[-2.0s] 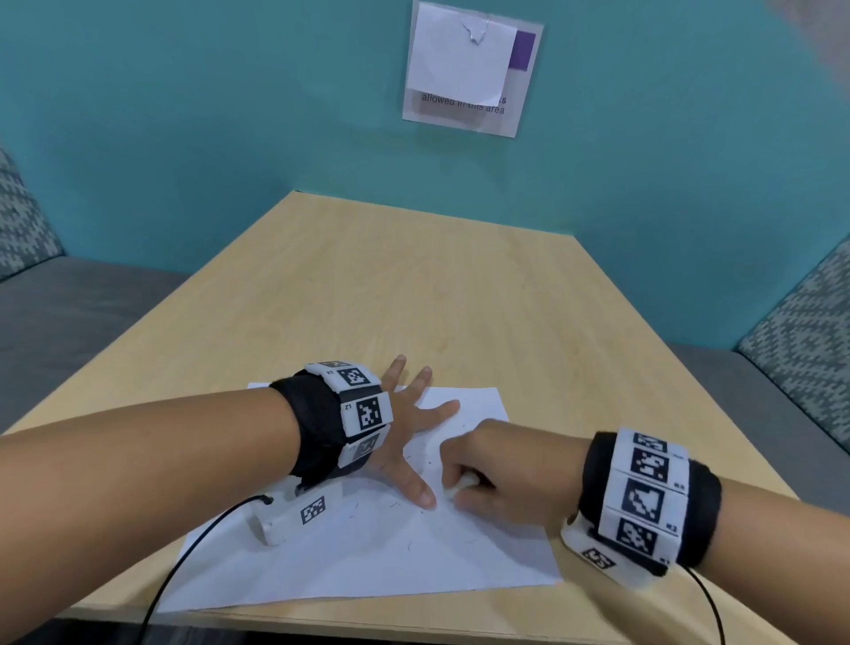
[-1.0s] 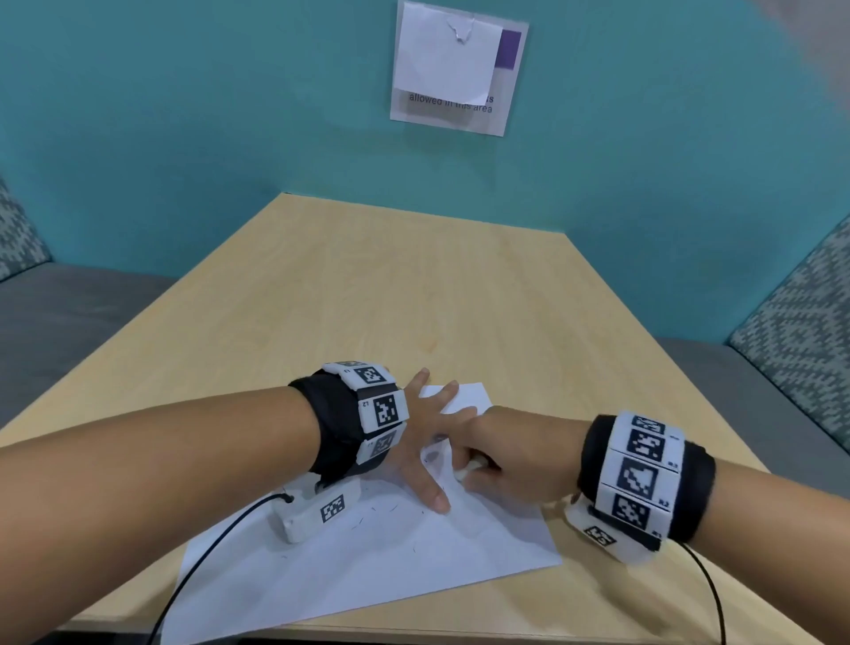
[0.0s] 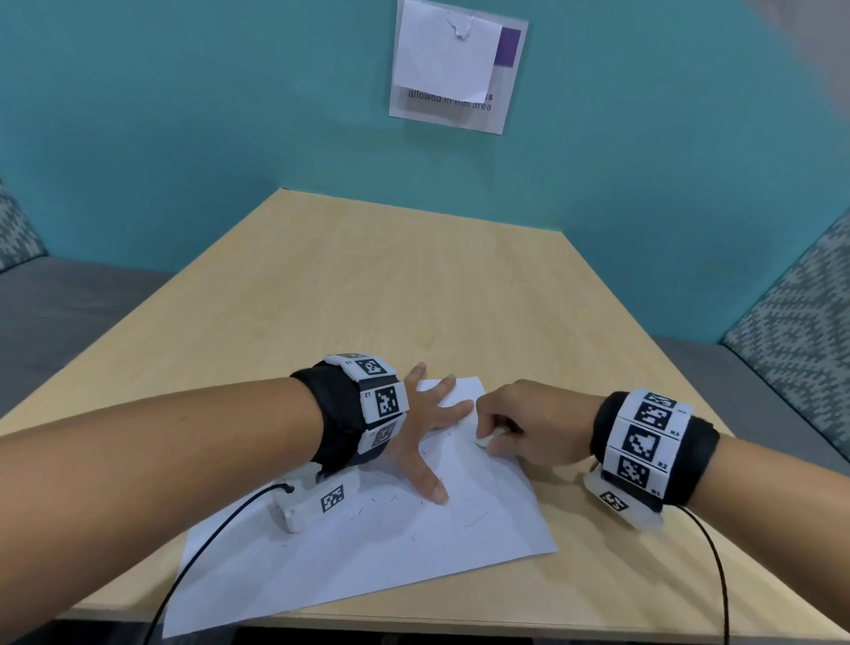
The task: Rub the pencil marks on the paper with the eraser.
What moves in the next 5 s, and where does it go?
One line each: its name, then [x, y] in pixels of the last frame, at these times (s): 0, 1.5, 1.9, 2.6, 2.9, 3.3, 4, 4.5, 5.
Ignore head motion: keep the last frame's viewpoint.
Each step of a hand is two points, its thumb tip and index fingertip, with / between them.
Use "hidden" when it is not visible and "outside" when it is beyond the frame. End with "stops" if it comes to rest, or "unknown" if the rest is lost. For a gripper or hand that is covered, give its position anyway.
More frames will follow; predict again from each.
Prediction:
white sheet of paper: [365, 500] [360, 479] stops
small white eraser: [487, 438] [468, 447] [460, 464] [458, 484] [461, 494] [481, 453] [483, 454] [464, 506] [478, 480]
left hand: [444, 504]/[472, 401] [421, 526]/[460, 414] [420, 526]/[465, 422] [416, 526]/[462, 419] [415, 530]/[457, 419] [414, 529]/[454, 419] [433, 530]/[484, 426] [433, 529]/[487, 439] [432, 527]/[488, 432]
right hand: [488, 445]/[486, 444] [468, 448]/[468, 439] [459, 463]/[461, 461] [458, 487]/[459, 484] [461, 498]/[463, 493] [481, 457]/[485, 453] [485, 456]/[490, 450] [469, 509]/[471, 505] [481, 482]/[479, 476]

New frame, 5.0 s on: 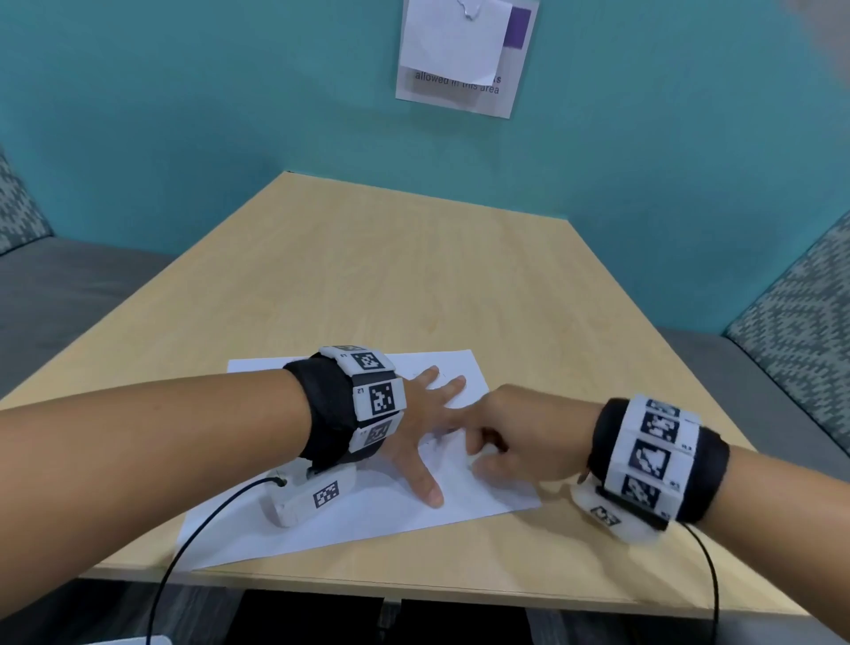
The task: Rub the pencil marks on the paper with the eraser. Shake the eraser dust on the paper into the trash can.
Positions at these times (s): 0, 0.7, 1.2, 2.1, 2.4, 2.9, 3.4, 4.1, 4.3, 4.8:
white sheet of paper: [359, 452] [360, 452] [357, 456] [355, 454] [355, 453] [354, 454] [353, 454] [357, 449] [367, 470] [329, 489]
small white eraser: [478, 457] [482, 465] [486, 476] [497, 459] [505, 444] [499, 456] [487, 473] [547, 431] [560, 422] [583, 444]
left hand: [432, 502]/[488, 413] [436, 501]/[494, 405] [459, 504]/[501, 437] [457, 503]/[506, 420] [457, 503]/[506, 417] [457, 501]/[506, 418] [455, 500]/[501, 430] [455, 514]/[509, 423] [459, 480]/[492, 381] [181, 443]/[72, 377]
right hand: [481, 459]/[479, 454] [483, 470]/[484, 464] [487, 485]/[485, 478] [495, 464]/[496, 459] [500, 448]/[502, 443] [498, 459]/[499, 453] [487, 474]/[487, 468] [548, 409]/[554, 403] [547, 423]/[561, 413] [455, 529]/[469, 507]

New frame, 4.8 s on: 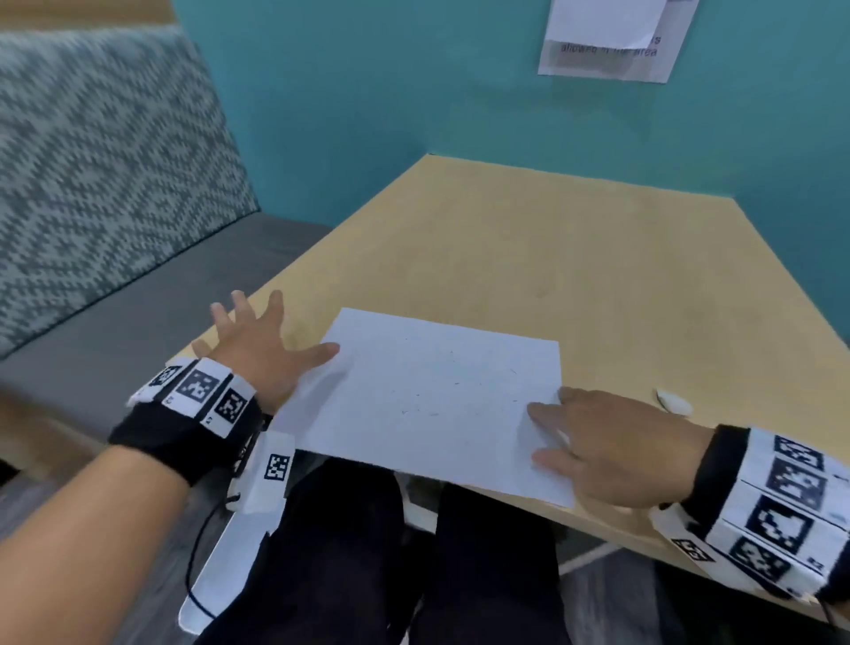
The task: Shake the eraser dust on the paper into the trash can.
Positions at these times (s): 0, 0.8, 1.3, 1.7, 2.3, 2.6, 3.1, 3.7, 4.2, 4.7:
white sheet of paper: [433, 396] [284, 457] [163, 542] [188, 552] [273, 529] [267, 539] [238, 528] [237, 528] [245, 524] [269, 522]
left hand: [337, 346]/[278, 292] [128, 500]/[145, 487] outside/[9, 609] outside/[66, 631] [228, 611]/[225, 602] [245, 615]/[241, 617] [254, 523]/[259, 503] [265, 540]/[278, 525] [266, 566]/[265, 565] [244, 568]/[227, 568]
right hand: [531, 449]/[549, 441] [374, 507]/[415, 547] [244, 529]/[253, 505] [257, 523]/[260, 511] [305, 500]/[317, 491] [289, 512]/[302, 507] [278, 503]/[271, 505] [284, 503]/[269, 513] [286, 503]/[267, 510] [291, 501]/[271, 508]

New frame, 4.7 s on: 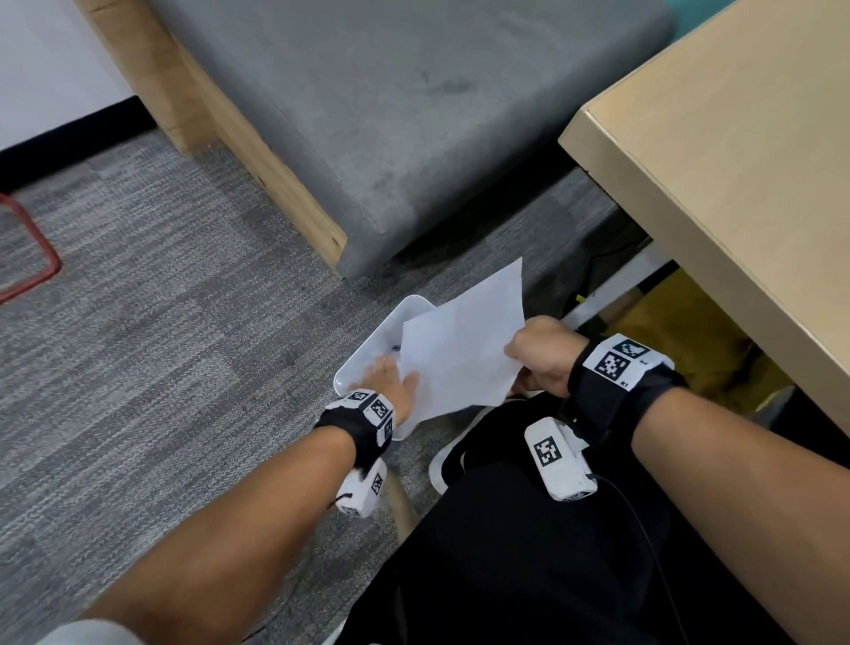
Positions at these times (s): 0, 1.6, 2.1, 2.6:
left hand: [408, 372]/[382, 356] [429, 400]/[410, 394] [416, 398]/[399, 391] [421, 335]/[409, 346]

